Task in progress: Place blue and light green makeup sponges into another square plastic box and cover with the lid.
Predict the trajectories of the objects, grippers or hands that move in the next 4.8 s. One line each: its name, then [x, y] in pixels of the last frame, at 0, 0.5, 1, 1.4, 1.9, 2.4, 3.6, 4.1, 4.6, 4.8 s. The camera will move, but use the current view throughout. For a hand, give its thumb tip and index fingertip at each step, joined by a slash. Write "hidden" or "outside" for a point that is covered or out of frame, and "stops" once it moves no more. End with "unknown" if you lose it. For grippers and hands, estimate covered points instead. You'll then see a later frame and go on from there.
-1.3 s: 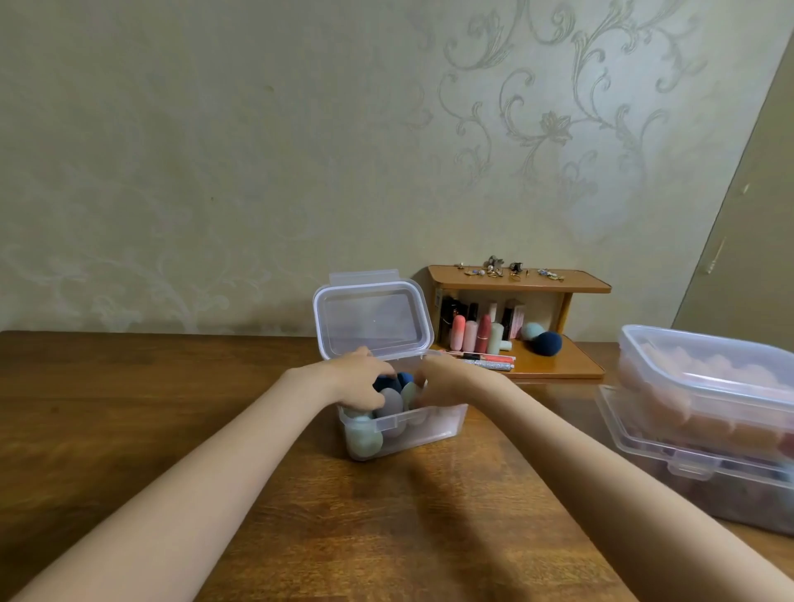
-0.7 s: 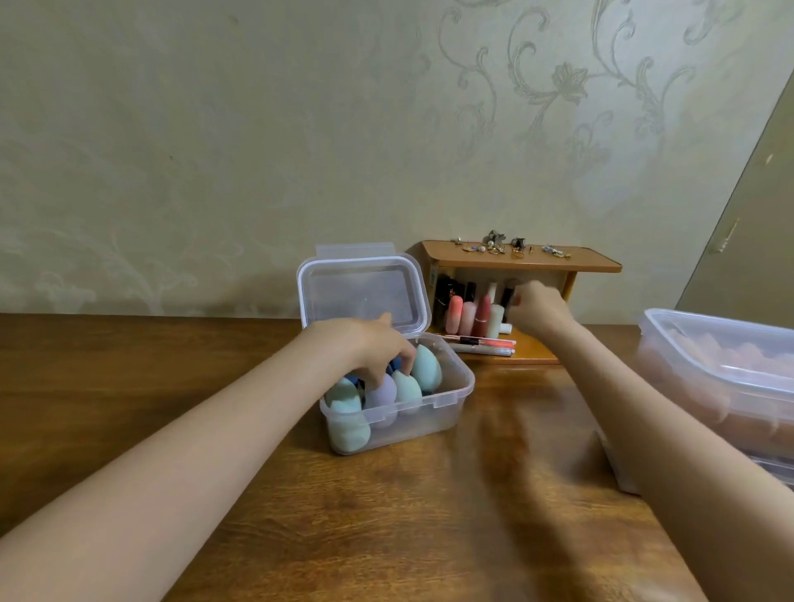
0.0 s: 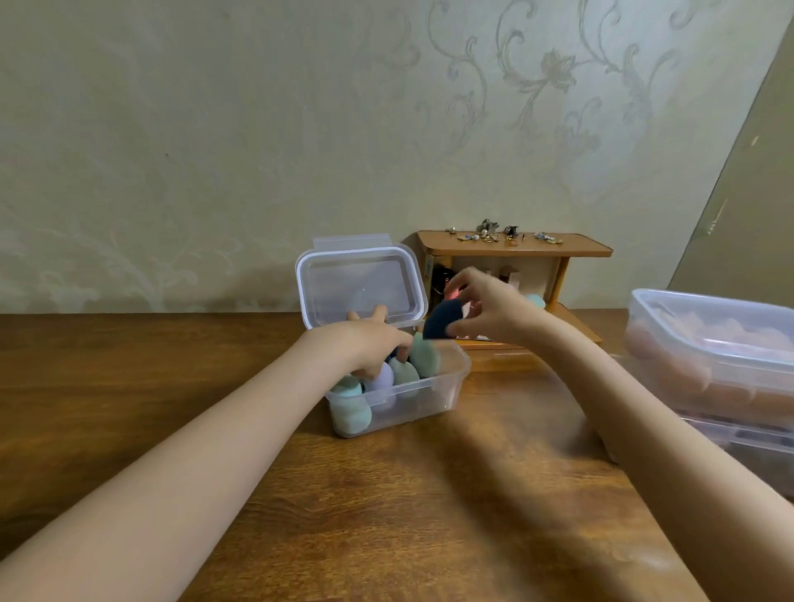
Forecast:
dark blue makeup sponge: [442, 319] [420, 361] [439, 371] stops
light green makeup sponge: [535, 302] [535, 302] [519, 296] [509, 293] [407, 371] [389, 404] stops
left hand: [361, 359]/[402, 356] [362, 356]/[413, 337] [366, 358]/[423, 343] [360, 351]/[431, 349] [351, 373]/[373, 357] [360, 373]/[388, 368] [332, 300]/[310, 292] [347, 353]/[311, 287] [342, 278]/[285, 269] [323, 241]/[310, 242]
right hand: [448, 328]/[439, 299] [418, 365]/[416, 345] [508, 313]/[529, 291] [495, 292]/[520, 281] [401, 369]/[401, 373] [379, 388]/[387, 395] [430, 339]/[428, 294] [448, 374]/[446, 284] [431, 291]/[458, 267] [446, 254]/[452, 257]

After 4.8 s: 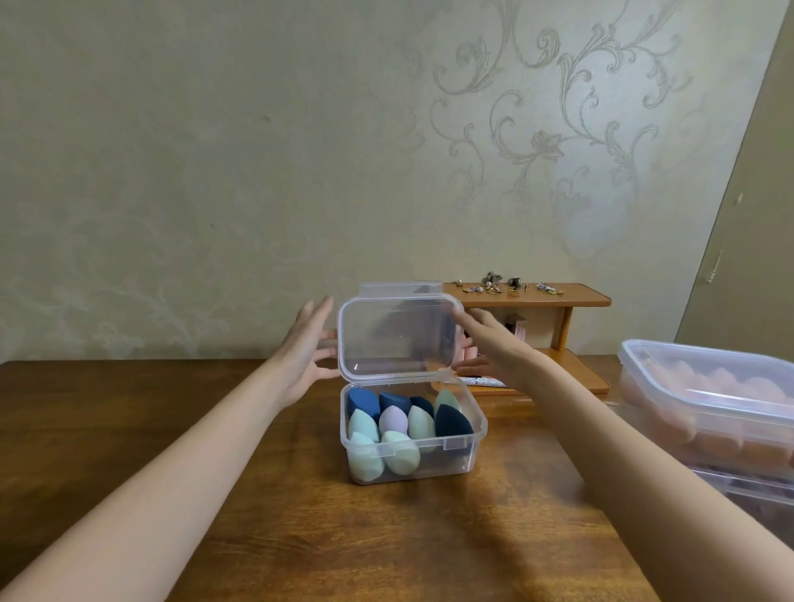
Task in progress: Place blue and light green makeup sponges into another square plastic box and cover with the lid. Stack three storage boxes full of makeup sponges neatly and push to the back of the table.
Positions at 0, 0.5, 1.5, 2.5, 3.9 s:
clear hinged-lid box of blue and green sponges: [411, 436] [415, 452] [646, 261] outside outside
large flat clear storage box: [738, 494] [738, 494] [738, 494] [771, 506] [354, 365]
left hand: [339, 300]/[329, 300] [407, 488]/[386, 440] [642, 280]/[591, 242] [690, 386]/[649, 391] [317, 350]/[314, 331]
right hand: [448, 310]/[456, 310] [444, 452]/[431, 414] [738, 257]/[770, 205] outside [413, 344]/[415, 335]

